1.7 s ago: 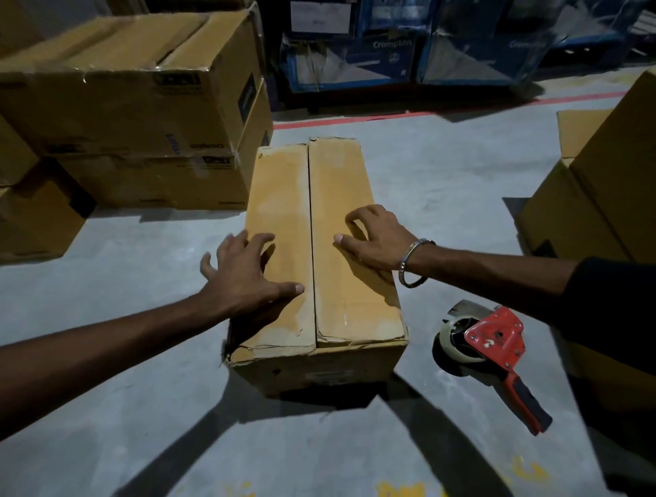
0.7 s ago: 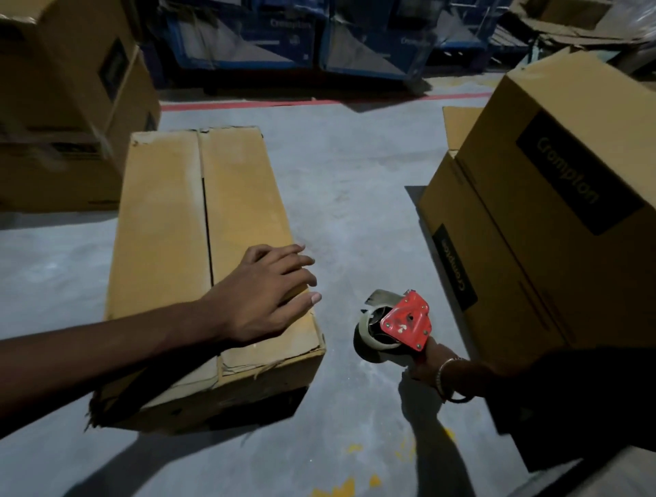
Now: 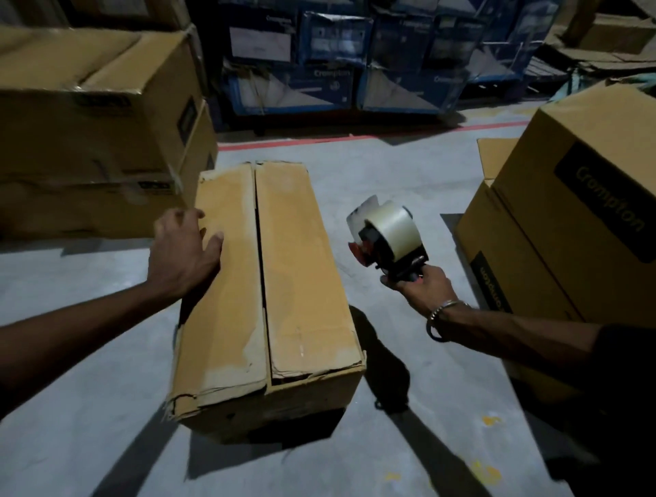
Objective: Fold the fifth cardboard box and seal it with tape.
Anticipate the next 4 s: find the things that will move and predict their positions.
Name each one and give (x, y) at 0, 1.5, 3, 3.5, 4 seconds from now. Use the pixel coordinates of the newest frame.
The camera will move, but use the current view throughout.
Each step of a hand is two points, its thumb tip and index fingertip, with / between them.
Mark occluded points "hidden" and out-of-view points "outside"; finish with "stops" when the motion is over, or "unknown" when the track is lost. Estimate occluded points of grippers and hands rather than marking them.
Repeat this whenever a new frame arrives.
brown boAt cardboard box: (264, 292) (355, 344) stops
red tape dispenser with tape roll: (387, 241) (334, 198) (318, 214) (282, 205) (308, 219)
left hand: (221, 235)/(203, 221) (280, 261)/(302, 284) (266, 247)/(275, 241) (237, 204)/(239, 206) (237, 198)/(236, 197)
right hand: (382, 279)/(398, 283) (351, 257)/(337, 254) (334, 264)/(336, 266) (297, 252)/(314, 259) (326, 271)/(343, 278)

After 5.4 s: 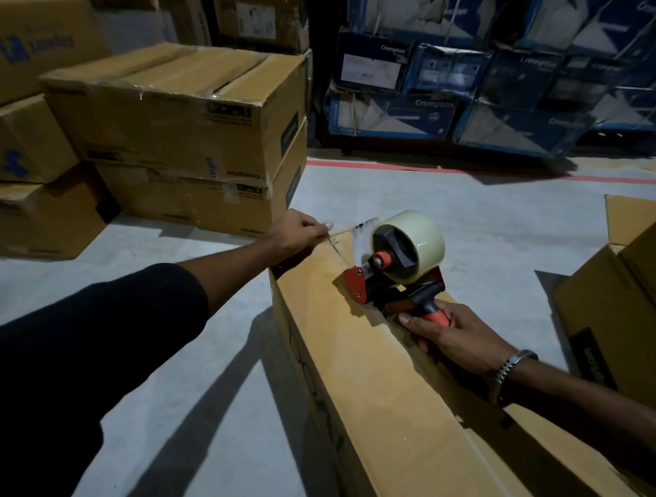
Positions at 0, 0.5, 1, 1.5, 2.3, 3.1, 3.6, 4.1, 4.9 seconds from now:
brown boAt cardboard box: (415, 379) (425, 396) (424, 405) (418, 409) (388, 352) (362, 325) (363, 324) (320, 293) (320, 295)
red tape dispenser with tape roll: (398, 266) (379, 268) (417, 304) (438, 324) (409, 267) (466, 310) (476, 318) (410, 275) (503, 359)
left hand: (329, 226)/(324, 236) (323, 235)/(319, 253) (333, 231)/(319, 248) (338, 242)/(321, 239) (294, 214)/(282, 224) (274, 206)/(265, 212) (360, 297)/(363, 257) (375, 348)/(347, 317) (371, 343)/(374, 276)
right hand: (403, 315)/(414, 331) (388, 315)/(402, 329) (433, 370)/(443, 377) (449, 393)/(463, 403) (425, 323)/(436, 330) (503, 371)/(510, 371) (486, 382)/(501, 377) (428, 333)/(438, 332) (498, 421)/(514, 442)

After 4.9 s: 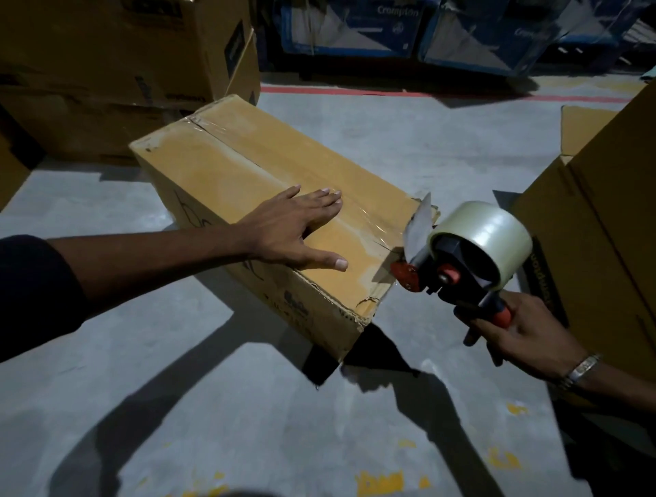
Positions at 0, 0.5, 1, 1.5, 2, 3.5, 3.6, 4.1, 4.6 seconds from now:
brown boAt cardboard box: (287, 220) (286, 216) (285, 212) (283, 214) (281, 212) (282, 209) (281, 207) (272, 202) (270, 193)
red tape dispenser with tape roll: (463, 258) (460, 257) (477, 257) (469, 276) (458, 275) (437, 266) (436, 265) (396, 331) (452, 282)
left hand: (341, 258)/(341, 197) (353, 257)/(360, 214) (381, 301)/(399, 234) (379, 295)/(392, 233) (388, 295)/(411, 235) (383, 282)/(408, 231) (386, 281)/(407, 230) (392, 284)/(425, 223) (401, 242)/(396, 212)
right hand: (457, 311)/(470, 327) (457, 313)/(468, 325) (479, 312)/(492, 328) (475, 326)/(492, 344) (453, 325)/(472, 355) (477, 285)/(475, 272) (478, 289)/(478, 282) (442, 367)/(453, 367) (477, 328)/(483, 339)

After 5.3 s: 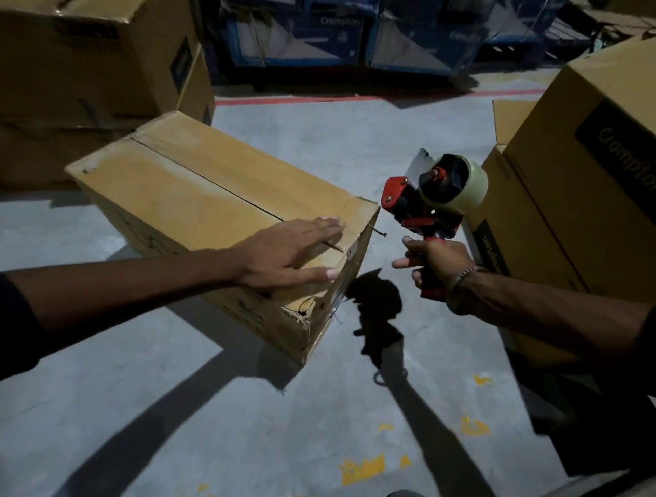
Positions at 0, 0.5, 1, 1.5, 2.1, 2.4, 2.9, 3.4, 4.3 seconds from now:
brown boAt cardboard box: (231, 220) (230, 221) (189, 268) (189, 275) (213, 286) stops
red tape dispenser with tape roll: (430, 200) (409, 169) (366, 138) (386, 162) (406, 129) (401, 127) (386, 151) (398, 163) (394, 188)
left hand: (334, 268)/(341, 222) (279, 249)/(280, 199) (370, 315)/(352, 247) (363, 270)/(356, 249) (379, 183)/(357, 166) (365, 183)/(356, 186) (306, 179)/(305, 170) (300, 157)/(298, 152) (306, 178)/(314, 174)
right hand: (406, 241)/(408, 253) (365, 221)/(376, 217) (351, 202)/(347, 191) (377, 201)/(380, 209) (386, 180)/(376, 177) (378, 176)/(373, 176) (375, 204)/(369, 205) (390, 222)/(387, 226) (387, 246)/(404, 257)

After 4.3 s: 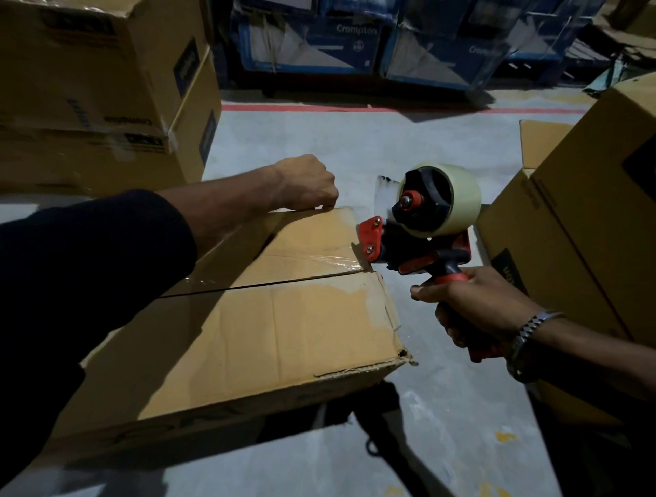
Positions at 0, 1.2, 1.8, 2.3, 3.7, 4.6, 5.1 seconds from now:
brown boAt cardboard box: (231, 328) (213, 334) (208, 339) (198, 341) (188, 328) (177, 330) (140, 341)
red tape dispenser with tape roll: (422, 223) (411, 227) (426, 263) (434, 272) (405, 242) (425, 314) (419, 322)
left hand: (315, 199)/(325, 195) (359, 207)/(351, 216) (363, 208)/(344, 221) (361, 206)/(345, 220) (311, 183)/(290, 196) (307, 187)/(295, 198) (348, 267)/(346, 267)
right hand: (410, 292)/(431, 307) (411, 303)/(423, 321) (446, 357)/(464, 372) (449, 364)/(446, 370) (426, 322)/(417, 325) (436, 399)/(435, 402) (444, 410)/(434, 408)

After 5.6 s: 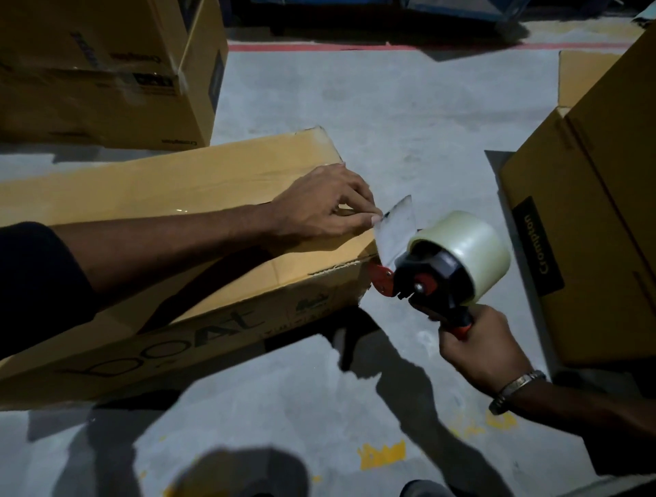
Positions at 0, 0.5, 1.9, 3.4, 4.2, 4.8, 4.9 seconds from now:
brown boAt cardboard box: (195, 261) (202, 262) (211, 260) (191, 264) (300, 245) (320, 238) (340, 227)
red tape dispenser with tape roll: (439, 266) (428, 253) (435, 252) (394, 138) (423, 89) (412, 86) (424, 74)
left hand: (376, 214)/(378, 215) (378, 211)/(379, 212) (388, 271)/(378, 263) outside (174, 216)/(121, 168) (217, 195)/(185, 195) (246, 197)/(212, 193)
right hand: (451, 332)/(456, 340) (461, 323)/(458, 327) (479, 294)/(485, 297) (362, 191)/(371, 201) (437, 160)/(445, 152) (418, 171)/(421, 170) (426, 155)/(433, 156)

